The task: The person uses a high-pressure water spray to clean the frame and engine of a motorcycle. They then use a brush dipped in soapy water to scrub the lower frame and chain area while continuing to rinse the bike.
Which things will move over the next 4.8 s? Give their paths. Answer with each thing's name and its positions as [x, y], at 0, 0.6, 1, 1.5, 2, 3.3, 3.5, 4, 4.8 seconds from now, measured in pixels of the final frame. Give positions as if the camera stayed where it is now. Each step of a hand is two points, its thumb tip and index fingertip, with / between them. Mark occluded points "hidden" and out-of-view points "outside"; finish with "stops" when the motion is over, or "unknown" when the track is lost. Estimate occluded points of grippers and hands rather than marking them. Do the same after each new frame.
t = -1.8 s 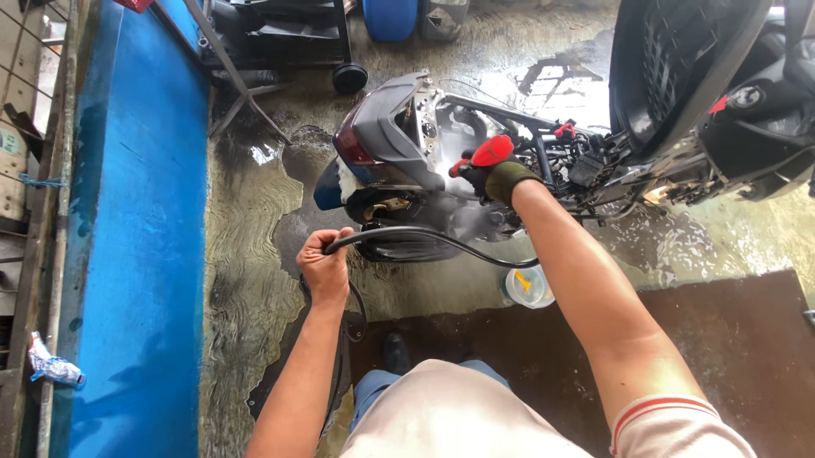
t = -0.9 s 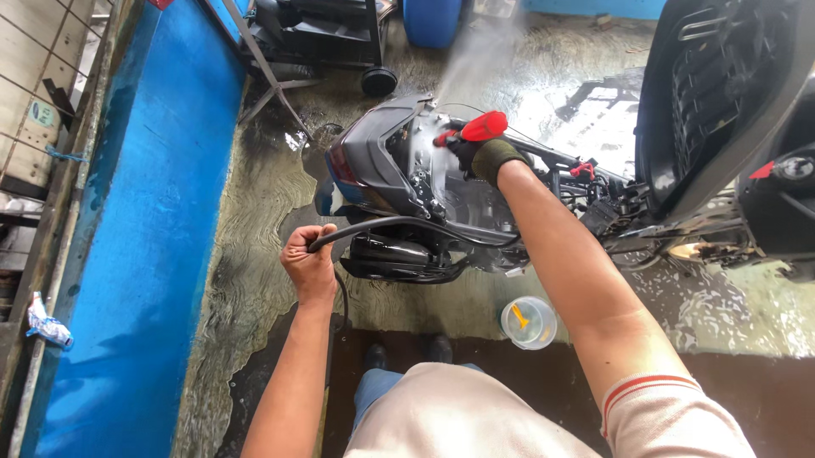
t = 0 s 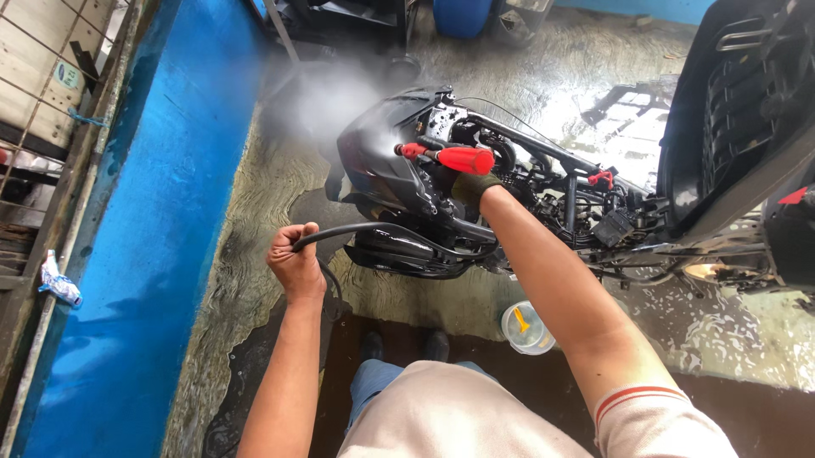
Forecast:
red pressure spray gun: [444, 156] [451, 180] [486, 169] [474, 164] [482, 155] [496, 199] [503, 207] [467, 217] [359, 167]
black hose: [395, 229] [393, 247] [393, 237] [397, 230] [418, 220] [430, 250] [429, 257] [391, 260] [309, 242]
left hand: [312, 226]/[308, 234] [314, 237]/[307, 242] [308, 237]/[302, 241] [321, 226]/[315, 232] [343, 216]/[338, 222] [365, 236]/[358, 238] [361, 239]/[355, 240] [317, 236]/[310, 238] [221, 249]/[223, 252]
right hand: [420, 161]/[405, 153] [425, 188]/[417, 179] [464, 159]/[463, 160] [453, 164]/[452, 173] [457, 151]/[451, 139] [475, 200]/[471, 191] [481, 209]/[479, 206] [443, 211]/[444, 196] [348, 170]/[351, 156]

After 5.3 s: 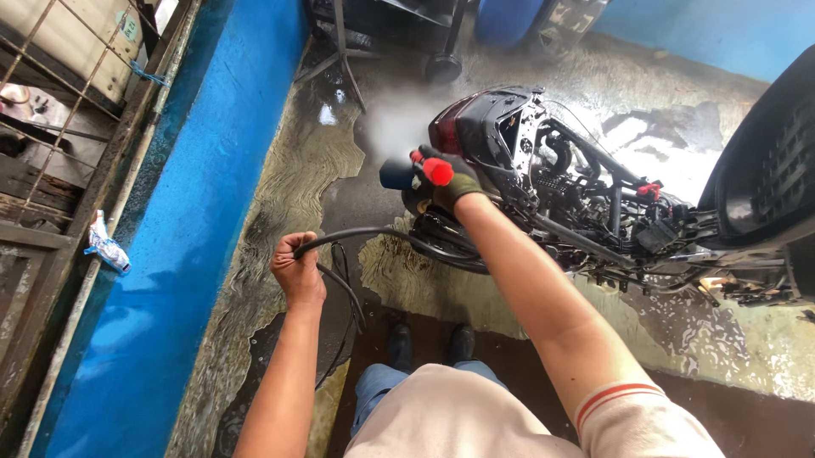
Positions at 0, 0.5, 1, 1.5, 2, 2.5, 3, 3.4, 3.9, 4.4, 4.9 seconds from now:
red pressure spray gun: [430, 167] [472, 227] [585, 274] [677, 307] [678, 300] [672, 293] [657, 260] [643, 251] [640, 242] [628, 242] [596, 226]
black hose: [395, 233] [429, 266] [513, 283] [591, 294] [607, 290] [597, 282] [584, 239] [578, 219] [577, 209] [565, 213] [541, 211]
left hand: [311, 236]/[308, 239] [362, 237]/[354, 238] [472, 239]/[464, 236] [564, 255]/[556, 255] [598, 251]/[590, 251] [569, 247]/[562, 247] [560, 196]/[553, 197] [560, 169]/[553, 171] [564, 159]/[558, 159] [552, 162]/[547, 161] [525, 163]/[519, 161]
right hand: [422, 178]/[418, 149] [455, 231]/[455, 209] [571, 268]/[577, 259] [668, 288]/[665, 290] [677, 288]/[668, 292] [674, 281]/[669, 278] [655, 238]/[649, 239] [641, 230]/[639, 227] [638, 224]/[628, 232] [623, 227]/[616, 235] [590, 214]/[587, 219]

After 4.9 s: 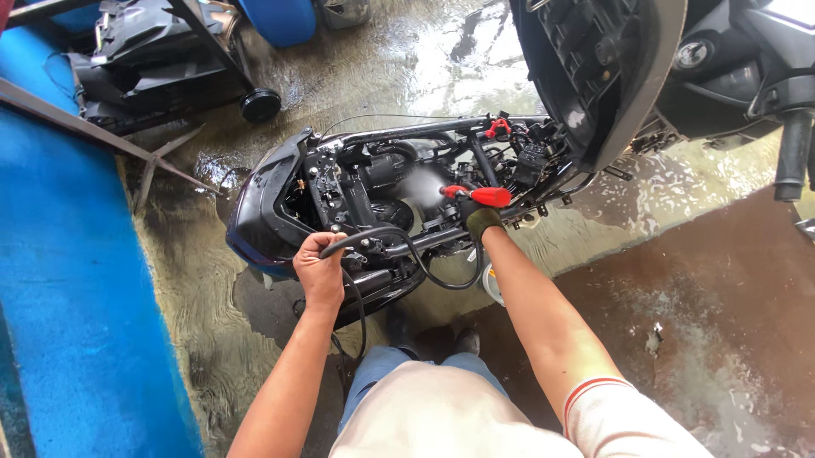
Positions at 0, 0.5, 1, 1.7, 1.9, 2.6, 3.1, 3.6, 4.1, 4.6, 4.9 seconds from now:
red pressure spray gun: [474, 195] [484, 207] [468, 191] [452, 214] [474, 208] [533, 285] [487, 358] [507, 336] [527, 322] [478, 345] [505, 336]
black hose: [407, 239] [419, 258] [407, 258] [406, 266] [422, 259] [447, 290] [413, 351] [419, 365] [397, 337] [387, 351] [389, 329]
left hand: [345, 236]/[338, 239] [361, 264]/[355, 268] [339, 276]/[333, 280] [337, 276]/[332, 278] [354, 267]/[348, 268] [364, 277]/[360, 279] [310, 338]/[307, 343] [331, 359]/[325, 360] [300, 344]/[297, 347] [309, 326]/[305, 328] [308, 316]/[304, 318]
right hand: [461, 189]/[464, 191] [466, 204]/[461, 205] [449, 185]/[451, 183] [436, 201]/[428, 175] [468, 199]/[466, 173] [528, 262]/[545, 243] [486, 332]/[502, 320] [494, 324]/[511, 302] [507, 308]/[511, 302] [462, 331]/[461, 327] [490, 315]/[481, 322]

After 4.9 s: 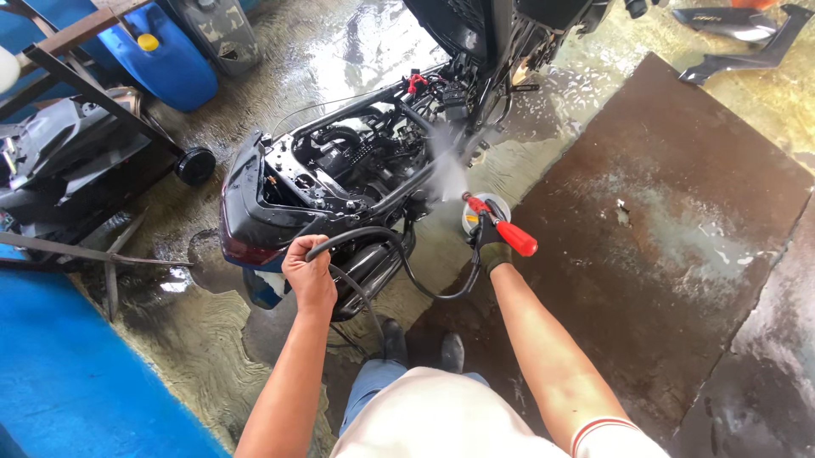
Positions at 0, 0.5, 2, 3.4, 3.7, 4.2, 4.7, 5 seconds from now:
red pressure spray gun: [498, 223] [468, 223] [600, 148] [566, 72] [593, 58] [622, 56] [594, 66] [574, 85]
black hose: [399, 244] [377, 243] [510, 184] [541, 87] [559, 79] [569, 73] [575, 105] [610, 163]
left hand: [324, 237]/[321, 241] [296, 224]/[295, 231] [440, 167]/[448, 180] [529, 58]/[526, 61] [552, 54]/[552, 59] [559, 61]/[556, 66] [559, 86]/[546, 83] [700, 65]/[692, 20]
right hand: [479, 212]/[474, 222] [453, 216]/[449, 227] [581, 133]/[573, 141] [554, 67]/[547, 71] [572, 54]/[567, 59] [593, 55]/[589, 61] [580, 61]/[576, 66] [580, 92]/[574, 97]

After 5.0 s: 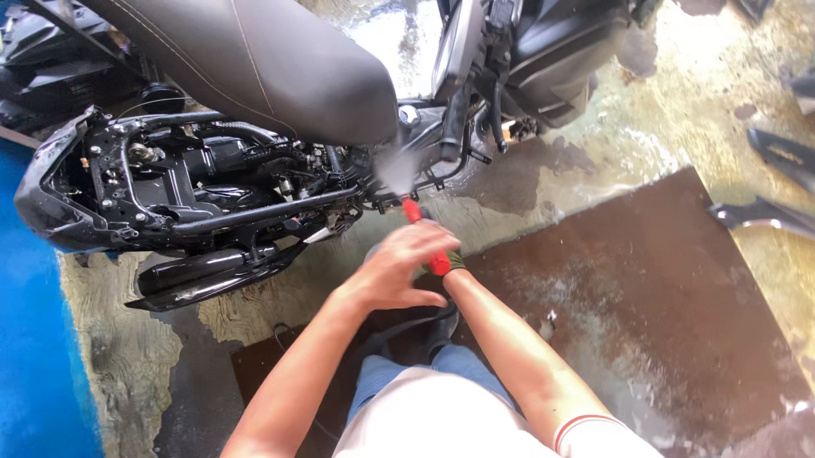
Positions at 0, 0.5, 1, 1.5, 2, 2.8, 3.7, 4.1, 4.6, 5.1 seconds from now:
red pressure spray gun: [419, 223] [411, 258] [416, 266] [429, 259] [442, 266] [497, 254] [548, 211] [529, 215] [488, 223] [455, 232]
black hose: [405, 326] [401, 358] [386, 366] [413, 352] [428, 320] [455, 264] [453, 286] [419, 275] [401, 289] [378, 300]
left hand: [433, 300]/[442, 245] [445, 300]/[444, 304] [443, 306]/[450, 311] [453, 296]/[459, 300] [489, 328]/[473, 320] [451, 316]/[449, 270] [392, 293]/[398, 281] [358, 239]/[350, 226] [346, 252]/[336, 237] [326, 264]/[314, 249]
right hand: [416, 233]/[418, 234] [410, 270]/[411, 273] [427, 271]/[424, 279] [447, 268]/[441, 277] [455, 267]/[446, 277] [490, 233]/[475, 246] [535, 195]/[523, 207] [514, 202]/[505, 214] [472, 214]/[470, 213] [436, 221]/[437, 216]

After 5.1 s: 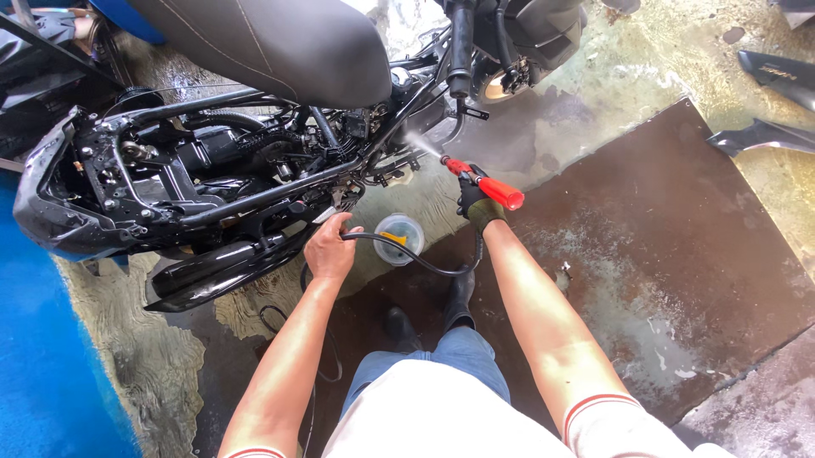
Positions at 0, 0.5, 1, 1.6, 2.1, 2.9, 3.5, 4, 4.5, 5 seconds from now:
red pressure spray gun: [481, 182] [449, 196] [452, 217] [463, 242] [481, 222] [491, 213] [533, 203] [533, 198] [487, 217] [468, 245]
black hose: [416, 258] [407, 266] [402, 287] [409, 302] [421, 276] [421, 274] [439, 267] [458, 274] [446, 298] [412, 333]
left hand: [362, 229]/[348, 216] [353, 236]/[338, 223] [352, 256]/[338, 239] [368, 274]/[358, 255] [372, 250]/[361, 233] [369, 249]/[357, 233] [384, 240]/[371, 224] [401, 251]/[384, 237] [389, 290]/[369, 279] [350, 327]/[331, 316]
right hand: [461, 173]/[460, 169] [433, 190]/[441, 174] [433, 208]/[445, 191] [449, 232]/[462, 220] [470, 206]/[486, 189] [483, 196]/[491, 188] [513, 192]/[510, 196] [514, 191]/[510, 195] [470, 213]/[467, 204] [443, 241]/[442, 234]

